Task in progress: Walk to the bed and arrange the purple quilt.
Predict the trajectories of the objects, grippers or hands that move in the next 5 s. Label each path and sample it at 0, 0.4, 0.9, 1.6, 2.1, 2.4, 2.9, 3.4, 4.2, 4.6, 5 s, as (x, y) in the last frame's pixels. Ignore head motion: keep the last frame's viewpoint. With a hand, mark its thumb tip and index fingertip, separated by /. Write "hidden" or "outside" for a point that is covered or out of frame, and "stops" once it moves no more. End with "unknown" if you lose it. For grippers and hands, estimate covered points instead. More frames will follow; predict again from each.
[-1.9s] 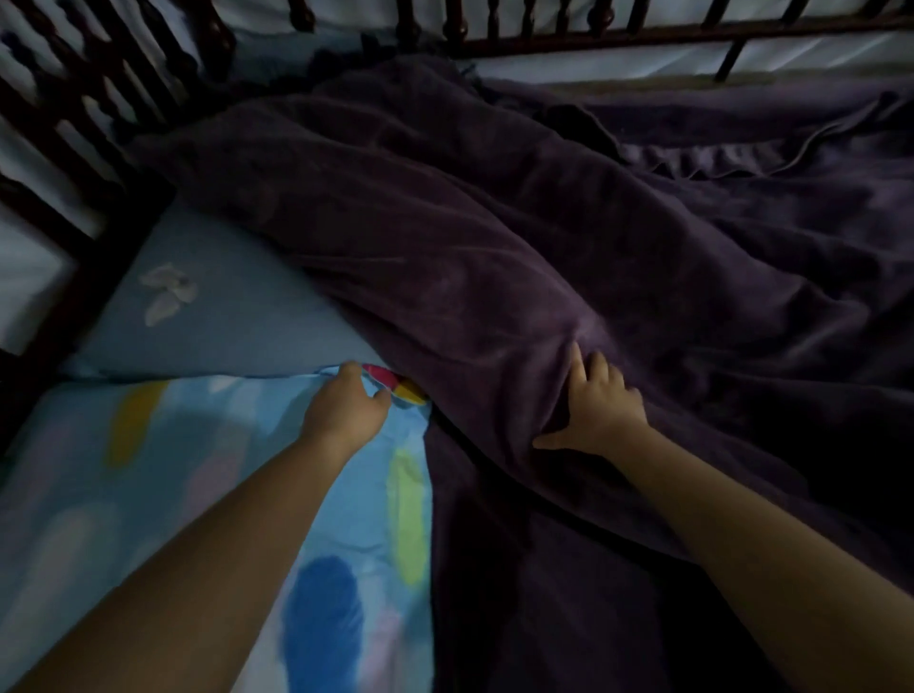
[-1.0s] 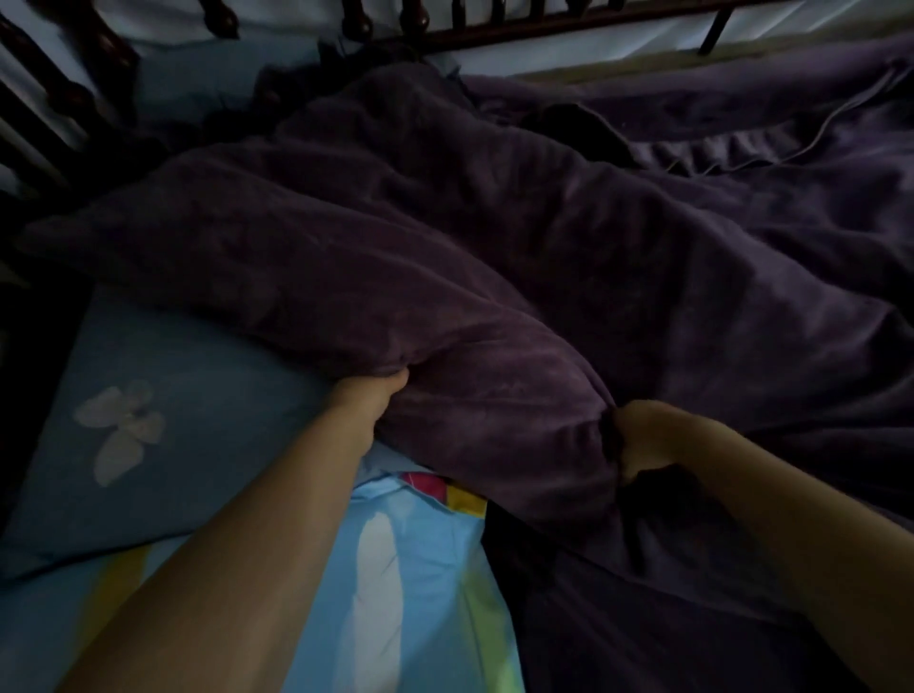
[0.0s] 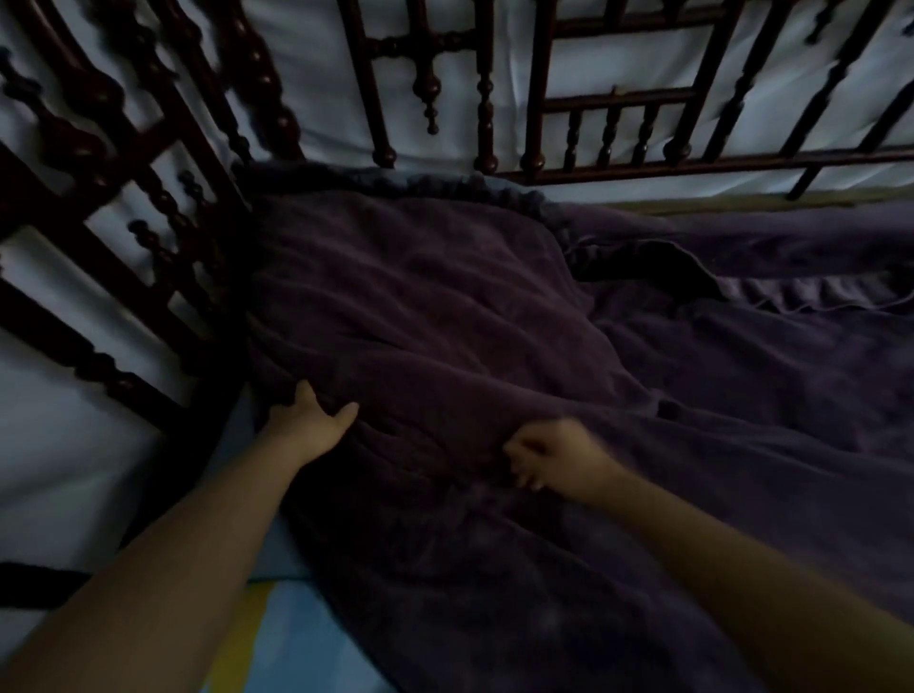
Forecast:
purple quilt: (600, 414) (535, 418) (495, 369) (523, 407) (454, 361) (476, 348) (477, 373) stops
left hand: (358, 400)/(307, 372) (388, 395)/(315, 387) (245, 278)/(232, 230) (378, 352)/(360, 329) (397, 371)/(374, 357) (401, 371)/(378, 356) (398, 370)/(376, 355) (405, 361)/(381, 334) (523, 609)/(503, 547) outside outside
right hand: (505, 446)/(508, 463) (532, 373)/(591, 329) (602, 230)/(609, 224) (538, 343)/(550, 343) (509, 285)/(521, 292) (548, 141)/(542, 157) (484, 287)/(496, 268) (456, 385)/(462, 347) (651, 576)/(656, 536) outside outside

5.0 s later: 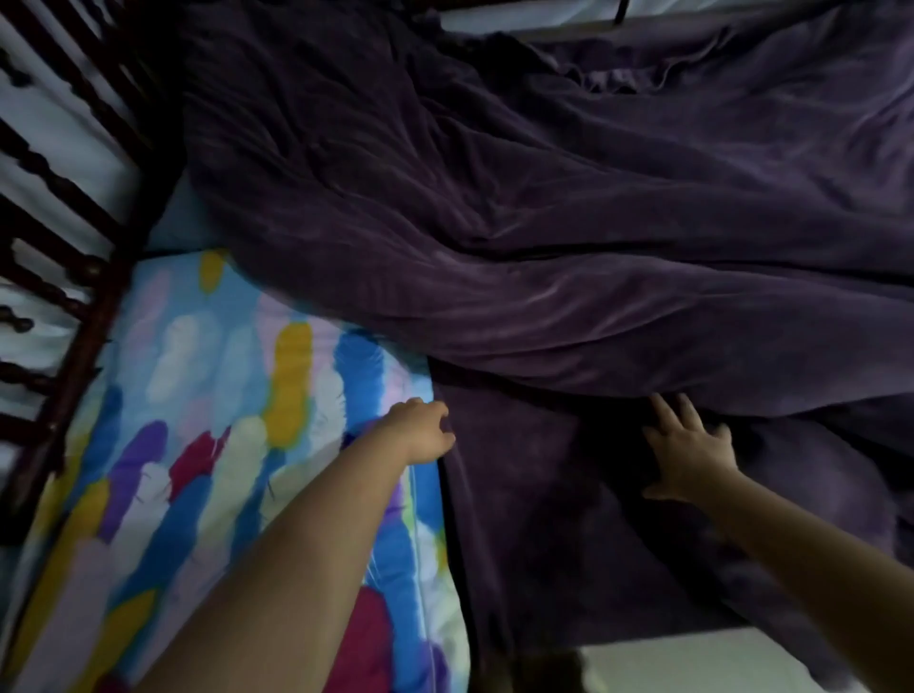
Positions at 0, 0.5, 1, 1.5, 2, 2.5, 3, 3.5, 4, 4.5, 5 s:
purple quilt: (600, 214) (671, 232) (740, 246) (714, 273) (696, 255) outside outside outside outside outside outside
left hand: (452, 432)/(443, 409) (561, 420)/(541, 392) (620, 398)/(585, 418) (667, 445)/(658, 403) (691, 559)/(687, 489) outside outside outside outside unknown
right hand: (636, 491)/(639, 418) (697, 469)/(687, 454) (805, 465)/(793, 465) (761, 475)/(741, 489) (676, 424)/(677, 442) outside outside outside outside unknown

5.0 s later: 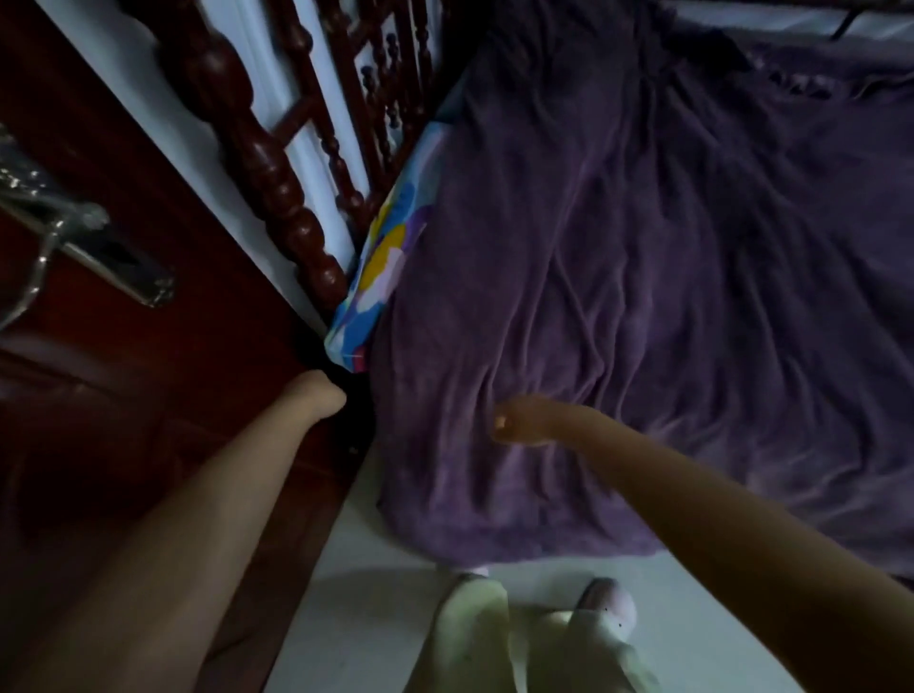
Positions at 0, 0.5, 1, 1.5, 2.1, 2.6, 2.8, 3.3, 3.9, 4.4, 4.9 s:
purple quilt: (657, 300) (657, 300) (628, 191) (546, 159) (549, 179) (576, 226) (558, 217) (574, 212) (749, 292) stops
left hand: (331, 401)/(324, 402) (422, 283)/(408, 283) (464, 241)/(426, 247) (408, 154)/(399, 146) (381, 200)/(365, 200) (371, 336)/(377, 334) (338, 348)/(345, 356) (351, 326)/(333, 314) (683, 324)/(678, 309) outside outside
right hand: (492, 431)/(496, 428) (530, 308)/(531, 314) (509, 252)/(534, 257) (476, 201)/(491, 211) (452, 238)/(460, 250) (451, 344)/(473, 316) (452, 328)/(462, 331) (445, 340)/(453, 336) (756, 382)/(747, 380) outside outside

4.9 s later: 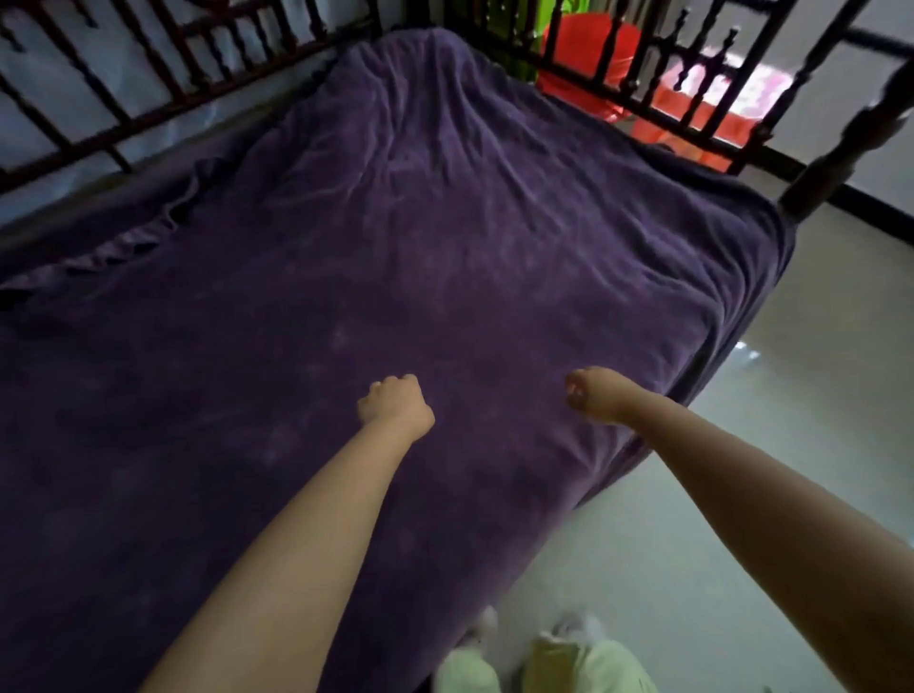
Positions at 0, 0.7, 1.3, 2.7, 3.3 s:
purple quilt: (371, 314) (371, 314) (582, 204) (574, 231) (574, 231)
left hand: (411, 405)/(403, 387) (630, 289)/(612, 288) (668, 272)/(651, 275) (629, 243)/(611, 243) (565, 242)/(541, 238)
right hand: (568, 393)/(571, 387) (762, 266)/(759, 270) (738, 229)/(753, 213) (671, 220)/(652, 217) (602, 205)/(598, 205)

